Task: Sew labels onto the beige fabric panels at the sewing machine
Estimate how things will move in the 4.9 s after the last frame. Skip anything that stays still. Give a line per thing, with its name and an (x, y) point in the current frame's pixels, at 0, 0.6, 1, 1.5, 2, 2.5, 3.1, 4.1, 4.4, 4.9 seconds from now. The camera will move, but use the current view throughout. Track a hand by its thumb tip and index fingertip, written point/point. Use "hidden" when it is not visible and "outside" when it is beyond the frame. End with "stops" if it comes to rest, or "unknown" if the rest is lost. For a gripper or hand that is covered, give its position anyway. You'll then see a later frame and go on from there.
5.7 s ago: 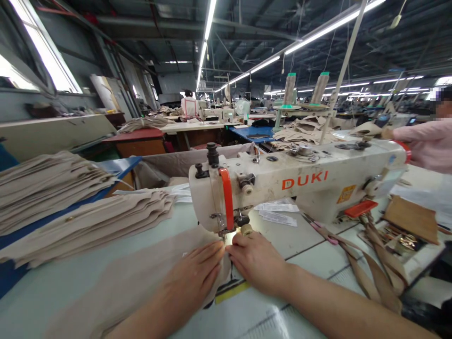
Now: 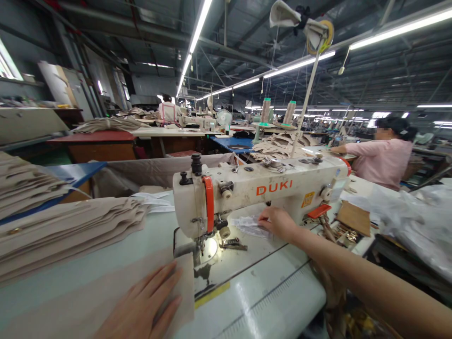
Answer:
beige fabric panel: (109, 299) (113, 299) (114, 298) (114, 296) (111, 301) (93, 320) outside (92, 337) (92, 336) outside
small white label: hidden hidden hidden hidden (264, 217) (269, 217) (180, 288) (189, 285) stops
left hand: (178, 297)/(182, 273) (177, 298)/(181, 273) (177, 298)/(180, 272) (176, 299)/(179, 273) (176, 297)/(180, 273) (166, 307)/(177, 275) (152, 311)/(170, 299) (169, 289)/(188, 288) stops
right hand: (260, 223)/(258, 224) (262, 224)/(263, 220) (262, 223)/(262, 217) (263, 221)/(264, 215) (262, 221)/(263, 215) (267, 222)/(266, 227) (197, 291)/(194, 299) outside/(184, 334) stops

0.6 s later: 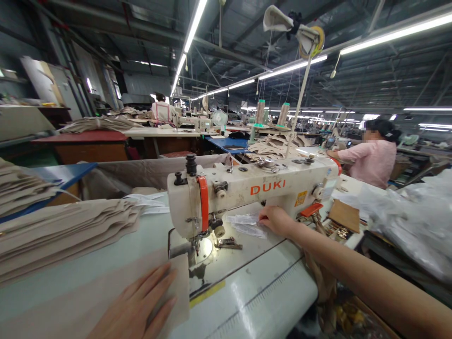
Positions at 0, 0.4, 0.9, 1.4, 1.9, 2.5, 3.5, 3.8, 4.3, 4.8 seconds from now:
beige fabric panel: (106, 301) (107, 301) (107, 299) (103, 303) (86, 321) outside outside (85, 338) outside outside
small white label: hidden hidden hidden (260, 217) (264, 216) (176, 287) (184, 285) (184, 285) (184, 286) (183, 278)
left hand: (172, 299)/(176, 274) (172, 298)/(175, 272) (171, 299)/(174, 274) (171, 297)/(175, 274) (161, 306)/(172, 275) (147, 311)/(165, 298) (164, 290)/(183, 288) (162, 290)/(183, 287) (165, 291)/(184, 288) (166, 304)/(185, 287)
right hand: (257, 224)/(259, 220) (258, 223)/(258, 217) (259, 221)/(259, 215) (257, 220)/(258, 215) (262, 221)/(261, 226) (192, 290)/(189, 298) outside/(180, 333) outside/(179, 333) outside/(177, 334) (192, 291)/(190, 289)

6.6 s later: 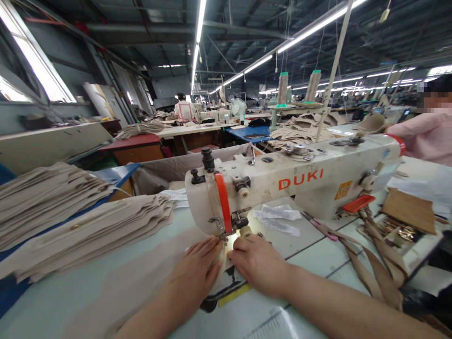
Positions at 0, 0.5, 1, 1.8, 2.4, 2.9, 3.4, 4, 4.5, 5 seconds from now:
beige fabric panel: (155, 282) outside outside (74, 229) stops
small white label: (215, 262) (189, 293) hidden hidden hidden hidden hidden hidden hidden hidden
left hand: (217, 258)/(224, 244) (168, 329)/(175, 280) outside outside unknown
right hand: (232, 261)/(235, 265) (229, 273)/(227, 280) (228, 281)/(226, 294) (230, 287)/(223, 294) (229, 290)/(223, 291) (230, 286)/(224, 290) outside/(188, 336) (183, 327)/(182, 328) (186, 320)/(195, 318) (221, 338)/(229, 334)

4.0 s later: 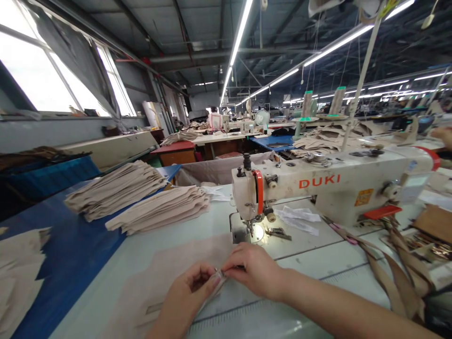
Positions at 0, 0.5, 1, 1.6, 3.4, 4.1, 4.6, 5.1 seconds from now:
beige fabric panel: (169, 287) (172, 285) (182, 277) (196, 259) (179, 271) (190, 262) (196, 256) (202, 250)
small white label: hidden hidden hidden (299, 213) (250, 262) (243, 252) (247, 249) (248, 251)
left hand: (220, 277)/(214, 282) (218, 276)/(216, 283) (237, 279)/(242, 262) (237, 269)/(241, 249) (240, 274)/(252, 267) (232, 251)/(242, 257) (237, 252)/(244, 258) (236, 251)/(247, 254)
right hand: (223, 277)/(222, 278) (226, 272)/(231, 273) (249, 291)/(255, 291) (303, 219)/(299, 222) unknown

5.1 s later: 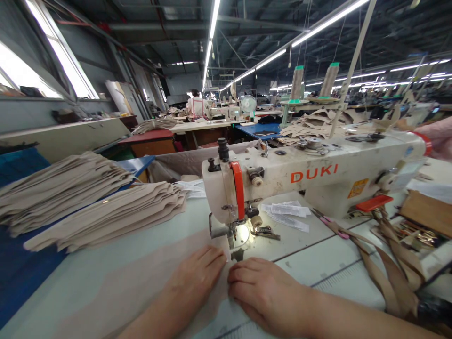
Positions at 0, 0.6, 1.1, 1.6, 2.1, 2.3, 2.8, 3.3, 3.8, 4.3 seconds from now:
beige fabric panel: (152, 287) (153, 287) (149, 293) (150, 292) (159, 273) (158, 277) (155, 279) (158, 278) (162, 267) (164, 263)
small white label: (229, 261) hidden hidden (189, 264) (198, 246) (198, 252) (192, 261) (198, 255) (200, 246) (200, 245)
left hand: (214, 263)/(228, 264) (212, 265)/(229, 262) (212, 266)/(229, 263) (218, 278)/(228, 259) (226, 258)/(234, 242) (229, 265)/(236, 247) (225, 271)/(232, 252) (229, 267)/(237, 250) (229, 257)/(237, 242) (230, 257)/(237, 241)
right hand: (236, 301)/(232, 302) (235, 301)/(232, 304) (238, 283)/(238, 285) (234, 266)/(234, 268) (238, 249)/(237, 250) (239, 251)/(240, 255) (237, 254)/(238, 257) (239, 249)/(239, 252) stops

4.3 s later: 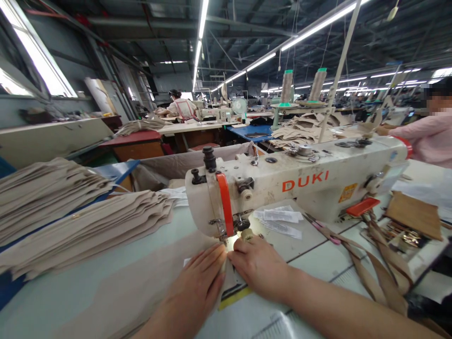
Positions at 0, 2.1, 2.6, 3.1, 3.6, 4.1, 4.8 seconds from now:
beige fabric panel: (145, 287) (86, 221) (88, 217) stops
beige fabric panel: hidden hidden hidden hidden outside outside (138, 309)
left hand: (221, 273)/(228, 254) (4, 290)/outside unknown
right hand: (232, 263)/(234, 265) (232, 295)/(227, 298) unknown

